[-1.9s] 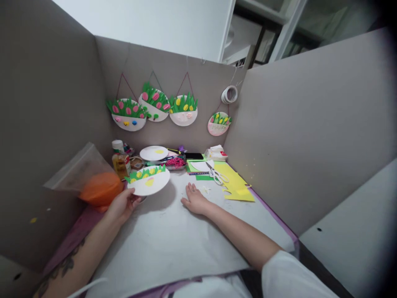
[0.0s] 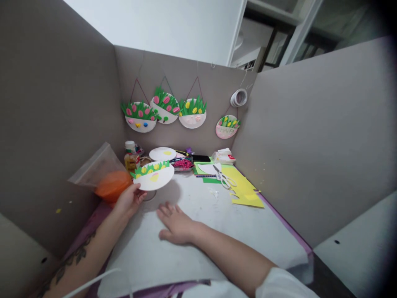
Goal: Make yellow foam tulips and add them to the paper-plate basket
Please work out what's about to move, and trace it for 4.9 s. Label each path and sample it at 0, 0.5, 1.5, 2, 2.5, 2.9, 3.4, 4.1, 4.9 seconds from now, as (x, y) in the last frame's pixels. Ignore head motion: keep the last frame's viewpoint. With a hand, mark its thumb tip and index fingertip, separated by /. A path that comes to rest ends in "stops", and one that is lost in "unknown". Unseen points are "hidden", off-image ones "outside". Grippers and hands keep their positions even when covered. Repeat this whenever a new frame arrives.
paper-plate basket with yellow tulips and plain front: (154, 175) (154, 176) (156, 177) (160, 182) (163, 184) (168, 185) (178, 201) stops
small yellow foam cutouts: (154, 177) (154, 178) (157, 179) (161, 184) (164, 187) (170, 188) (179, 204) (178, 208) (178, 212)
left hand: (141, 185)/(142, 181) (141, 185)/(141, 182) (143, 186)/(145, 182) (148, 189)/(150, 188) (150, 191)/(151, 190) (157, 194)/(158, 193) (161, 200)/(157, 206) (170, 219)/(170, 219) (170, 219)/(171, 219)
right hand: (163, 228)/(160, 207) (167, 222)/(165, 202) (171, 245)/(169, 249) (217, 183)/(215, 184) (217, 187)/(215, 186) (201, 185)/(198, 184) (194, 199)/(192, 198) (180, 210)/(181, 205) (181, 214)/(179, 211)

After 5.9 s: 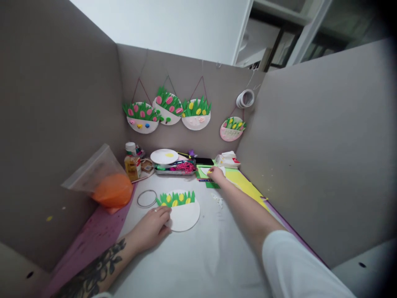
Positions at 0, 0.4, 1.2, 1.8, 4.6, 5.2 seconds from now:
small yellow foam cutouts: (210, 172) (203, 176) (208, 173) (208, 173) (179, 147) (171, 155)
dark blue patterned pencil: (205, 180) (205, 180) (205, 180) (206, 180) (204, 166) (204, 166)
left hand: (169, 229)/(172, 222) (165, 219)/(162, 221) (136, 212)/(139, 212) (166, 223)/(169, 213) unknown
right hand: (210, 175)/(210, 172) (203, 177)/(205, 182) (183, 228)/(177, 203) (205, 182)/(204, 180) (179, 149)/(179, 148) (174, 161)/(169, 159)

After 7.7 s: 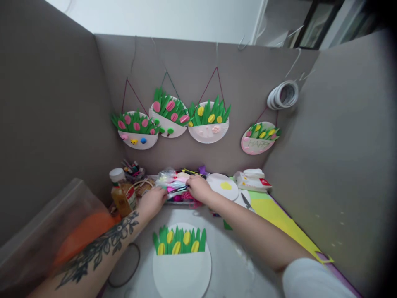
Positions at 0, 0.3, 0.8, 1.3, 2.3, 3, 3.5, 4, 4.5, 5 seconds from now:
dark purple drawing compass: (177, 191) (209, 172) (176, 198) (199, 215) (218, 190) stops
bundle of dark pink yarn: (189, 196) (189, 196) (189, 196) (189, 196) (195, 194) (200, 183) (196, 191) (198, 193) (206, 198) (206, 198)
yellow and black utility knife: (191, 172) (191, 172) (191, 172) (191, 172) (191, 172) (191, 172) (191, 172) (191, 172) (191, 173) (198, 159)
left hand: (167, 196)/(167, 198) (181, 200)/(183, 197) (174, 205)/(174, 209) (194, 220)/(196, 216) (175, 195)/(174, 193) (171, 188)/(170, 192) (163, 182)/(164, 188) unknown
right hand: (189, 186)/(188, 186) (206, 179)/(206, 183) (179, 207)/(178, 208) (202, 201)/(199, 207) (202, 190)/(199, 187) (202, 184)/(202, 179) (204, 191)/(196, 181) (201, 198)/(196, 201) (198, 174)/(195, 173) (203, 167)/(202, 163)

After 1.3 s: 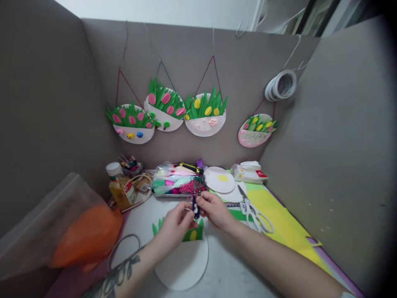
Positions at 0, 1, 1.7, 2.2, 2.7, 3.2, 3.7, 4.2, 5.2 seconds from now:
dark purple drawing compass: (195, 205) (214, 181) stops
bundle of dark pink yarn: (191, 187) (192, 187) (197, 176) (194, 184) (195, 186) (204, 191) stops
yellow and black utility knife: (189, 167) (189, 167) (189, 167) (189, 167) (189, 167) (189, 167) (196, 153) (197, 160) (170, 168)
left hand: (191, 211)/(193, 207) (174, 188)/(173, 186) (169, 181)/(168, 185) (161, 176)/(163, 182) unknown
right hand: (199, 193)/(196, 199) (200, 183)/(197, 180) (200, 178)/(200, 172) (201, 184)/(194, 175) (198, 190)/(194, 194) (196, 168)/(193, 167) (201, 161)/(200, 157) (197, 168)/(199, 160) (174, 175)/(170, 170)

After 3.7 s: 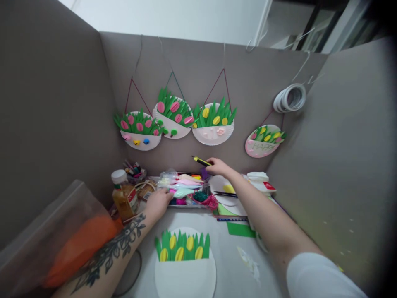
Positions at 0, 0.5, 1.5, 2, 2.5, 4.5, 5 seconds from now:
yellow and black utility knife: (202, 161) (202, 169) (174, 175) (197, 161) (194, 182) (200, 185) (200, 185)
bunch of pastel piping bags: (181, 185) (181, 185) (179, 189) (183, 185) (172, 165) (224, 182) (220, 183)
left hand: (173, 198)/(171, 200) (172, 197)/(171, 199) (168, 195)/(168, 177) (170, 187)/(173, 182) (156, 168)/(157, 164) (195, 242)/(198, 240) unknown
right hand: (207, 170)/(205, 165) (202, 177)/(204, 168) (178, 184)/(175, 178) (192, 170)/(193, 167) (193, 189)/(192, 192) (233, 194)/(228, 177) (228, 194)/(219, 176)

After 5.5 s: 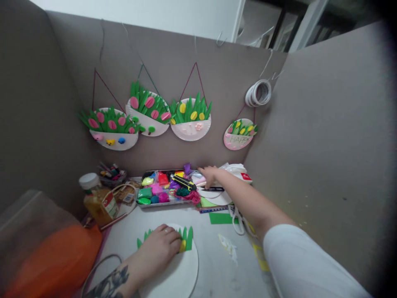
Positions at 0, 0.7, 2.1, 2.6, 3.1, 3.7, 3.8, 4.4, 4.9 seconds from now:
yellow and black utility knife: (184, 182) (184, 182) (184, 182) (179, 180) (198, 164) (174, 183) (174, 183) (183, 184) (183, 184)
magenta clay packet: (163, 198) (163, 198) (163, 198) (163, 198) (163, 198) (163, 198) (163, 198) (163, 196) (176, 178)
green clay packet: (145, 194) (145, 194) (145, 194) (145, 194) (145, 194) (145, 194) (145, 194) (145, 194) (153, 180)
right hand: (208, 189)/(199, 171) (206, 184)/(202, 173) (188, 147)/(188, 138) (181, 187)/(182, 178) (200, 170)/(198, 163) (183, 181)/(176, 176) (184, 181)/(177, 178) (162, 199)/(162, 194) (183, 178)/(184, 180)

